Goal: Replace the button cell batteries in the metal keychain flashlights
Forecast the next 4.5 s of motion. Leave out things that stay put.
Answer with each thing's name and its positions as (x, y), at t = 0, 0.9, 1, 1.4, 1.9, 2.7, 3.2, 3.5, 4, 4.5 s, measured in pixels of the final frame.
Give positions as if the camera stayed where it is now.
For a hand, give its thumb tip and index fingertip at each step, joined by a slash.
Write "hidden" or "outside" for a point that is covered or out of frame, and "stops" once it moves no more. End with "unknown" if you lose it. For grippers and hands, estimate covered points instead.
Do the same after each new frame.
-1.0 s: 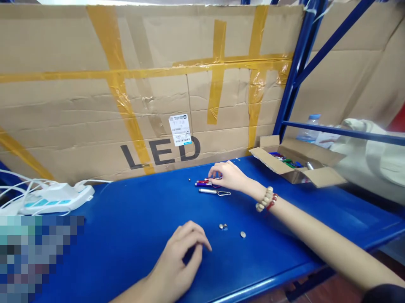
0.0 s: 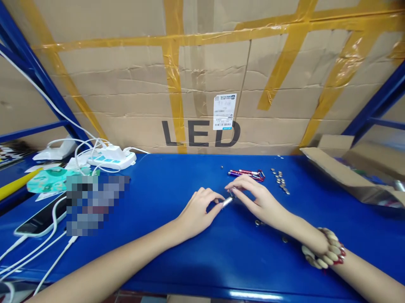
silver keychain flashlight: (226, 202) (212, 198) (208, 195) (210, 197) (215, 203) (215, 205) (215, 205) (216, 209) (214, 207) (214, 204)
silver carabiner clip: (248, 189) (227, 190) (225, 188) (226, 197) (226, 196) (229, 199) (224, 200) (222, 200) (222, 196) (225, 189)
flashlight end cap: (232, 198) (221, 194) (218, 189) (221, 193) (225, 199) (225, 200) (225, 199) (224, 204) (223, 203) (225, 198)
left hand: (223, 203)/(225, 203) (224, 197)/(221, 210) (223, 194)/(220, 205) (226, 198)/(225, 199) (222, 202)/(226, 201) (223, 203)/(224, 205) (221, 204)/(220, 207) (220, 208)/(217, 207) (219, 206)/(220, 210) (221, 202)/(220, 202)
right hand: (234, 190)/(227, 189) (234, 188)/(229, 183) (233, 191)/(227, 184) (231, 197)/(227, 196) (226, 197)/(227, 196) (230, 197)/(229, 194) (226, 198)/(219, 194) (227, 205)/(222, 202) (223, 199)/(222, 196) (225, 197)/(220, 198)

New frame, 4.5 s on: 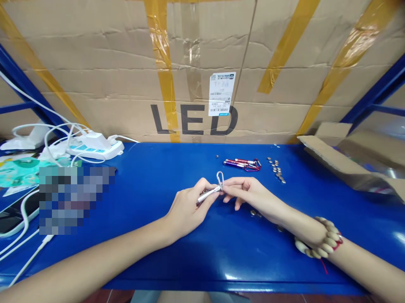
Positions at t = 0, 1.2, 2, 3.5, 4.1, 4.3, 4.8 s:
silver keychain flashlight: (208, 194) (207, 192) (206, 190) (207, 199) (212, 192) (214, 202) (208, 191)
silver carabiner clip: (220, 179) (219, 182) (219, 185) (216, 194) (223, 181) (223, 178) (234, 174)
flashlight end cap: (220, 189) (215, 185) (215, 185) hidden (219, 188) (225, 196) (219, 186)
left hand: (215, 194)/(215, 193) (213, 187)/(214, 176) (213, 190)/(216, 187) (214, 194)/(208, 208) (217, 192)/(218, 197) (221, 201)/(224, 201) (217, 190)/(219, 189)
right hand: (220, 188)/(214, 189) (221, 190)/(214, 180) (223, 190)/(211, 184) (217, 203)/(212, 203) (227, 189)/(219, 184) (228, 184)/(217, 179) (232, 178)/(227, 179)

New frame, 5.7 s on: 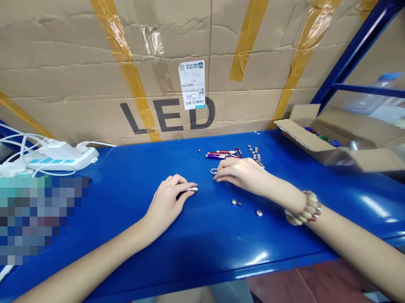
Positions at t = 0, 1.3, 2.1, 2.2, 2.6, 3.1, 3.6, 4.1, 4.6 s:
flashlight end cap: (196, 189) (200, 193) (216, 181) (216, 181) (216, 181) hidden hidden hidden hidden
button cell battery: (234, 202) (234, 202) (234, 202) (234, 202) (223, 200) (211, 190) (213, 188) (197, 184) hidden
left hand: (192, 189)/(198, 187) (203, 198)/(202, 192) (196, 193)/(196, 183) (195, 191)/(190, 182) (193, 188)/(192, 182) (194, 190)/(197, 185) stops
right hand: (218, 178)/(216, 181) (199, 194)/(200, 193) (238, 216)/(230, 200) (232, 214)/(228, 204) (223, 204)/(225, 201) (209, 196)/(207, 191) (211, 191)/(214, 188) (204, 186)/(198, 185) (208, 195)/(208, 188)

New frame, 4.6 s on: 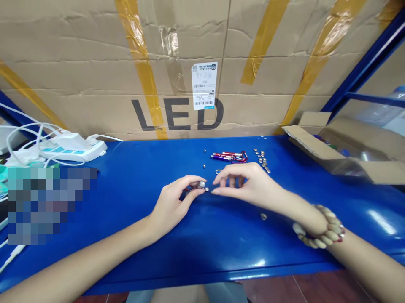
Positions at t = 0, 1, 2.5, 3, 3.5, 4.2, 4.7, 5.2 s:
silver keychain flashlight: (196, 186) (193, 182) (194, 185) (187, 180) (194, 182) (198, 187) (204, 194) (206, 203)
flashlight end cap: hidden hidden hidden (215, 178) (216, 181) (206, 185) (211, 192) (214, 202)
left hand: (202, 188)/(206, 183) (199, 184)/(201, 182) (199, 187)/(202, 183) (190, 180)/(196, 177) (194, 184)/(201, 183) (196, 190)/(206, 189) (200, 194)/(209, 198) (205, 205)/(217, 202)
right hand: (215, 194)/(214, 188) (228, 188)/(219, 187) (218, 180)/(216, 182) (216, 179)/(216, 172) (217, 184)/(217, 182) (209, 190)/(208, 185) (210, 195)/(212, 191) (211, 208)/(217, 201)

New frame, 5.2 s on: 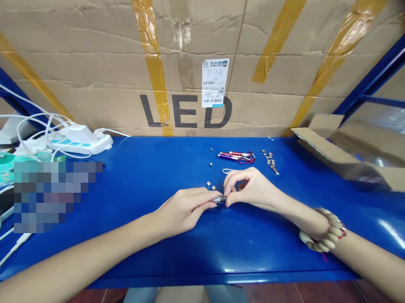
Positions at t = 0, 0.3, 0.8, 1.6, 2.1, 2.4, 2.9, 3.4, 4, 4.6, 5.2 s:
silver keychain flashlight: (215, 200) (215, 203) (209, 194) (193, 174) (194, 184) (194, 185) (201, 188) (205, 191) (206, 197) (207, 197) (213, 189)
silver carabiner clip: (228, 171) (228, 171) (228, 171) (228, 174) (214, 191) (211, 195) (217, 177) (214, 182) (229, 198) hidden hidden
flashlight end cap: (223, 199) (221, 203) (215, 193) (202, 168) (196, 178) (196, 180) (203, 184) (209, 185) (217, 191) (226, 197) (230, 191)
left hand: (214, 203)/(226, 200) (213, 206)/(232, 200) (212, 194)/(225, 192) (202, 172)/(205, 176) (210, 183)/(200, 194) (211, 186)/(200, 195) (214, 190)/(208, 195) (215, 193)/(210, 204) (213, 197)/(213, 201) (213, 196)/(207, 189) (214, 196)/(209, 182)
right hand: (220, 206)/(226, 199) (218, 208)/(224, 203) (214, 198)/(220, 197) (230, 176)/(231, 178) (216, 199)/(209, 191) (213, 199)/(209, 194) (222, 184)/(215, 179) (219, 190)/(210, 181) (209, 197)/(205, 204) (209, 200)/(197, 200) (212, 190)/(201, 188)

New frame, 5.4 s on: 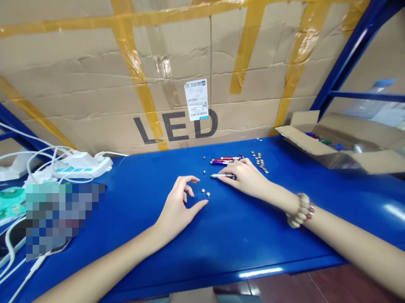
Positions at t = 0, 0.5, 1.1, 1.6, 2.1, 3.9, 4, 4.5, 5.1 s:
flashlight end cap: (227, 189) (234, 175) stops
left hand: (205, 198)/(199, 182) (201, 177)/(200, 164) (208, 164)/(210, 160) (208, 157)/(208, 153) (188, 171)/(196, 173) (202, 162)/(200, 158) (196, 163)/(198, 160) (189, 171)/(187, 167) (194, 168)/(188, 171)
right hand: (217, 178)/(216, 178) (257, 137)/(253, 142) (253, 154)/(252, 159) (250, 166)/(255, 162) (251, 162)/(253, 161) unknown

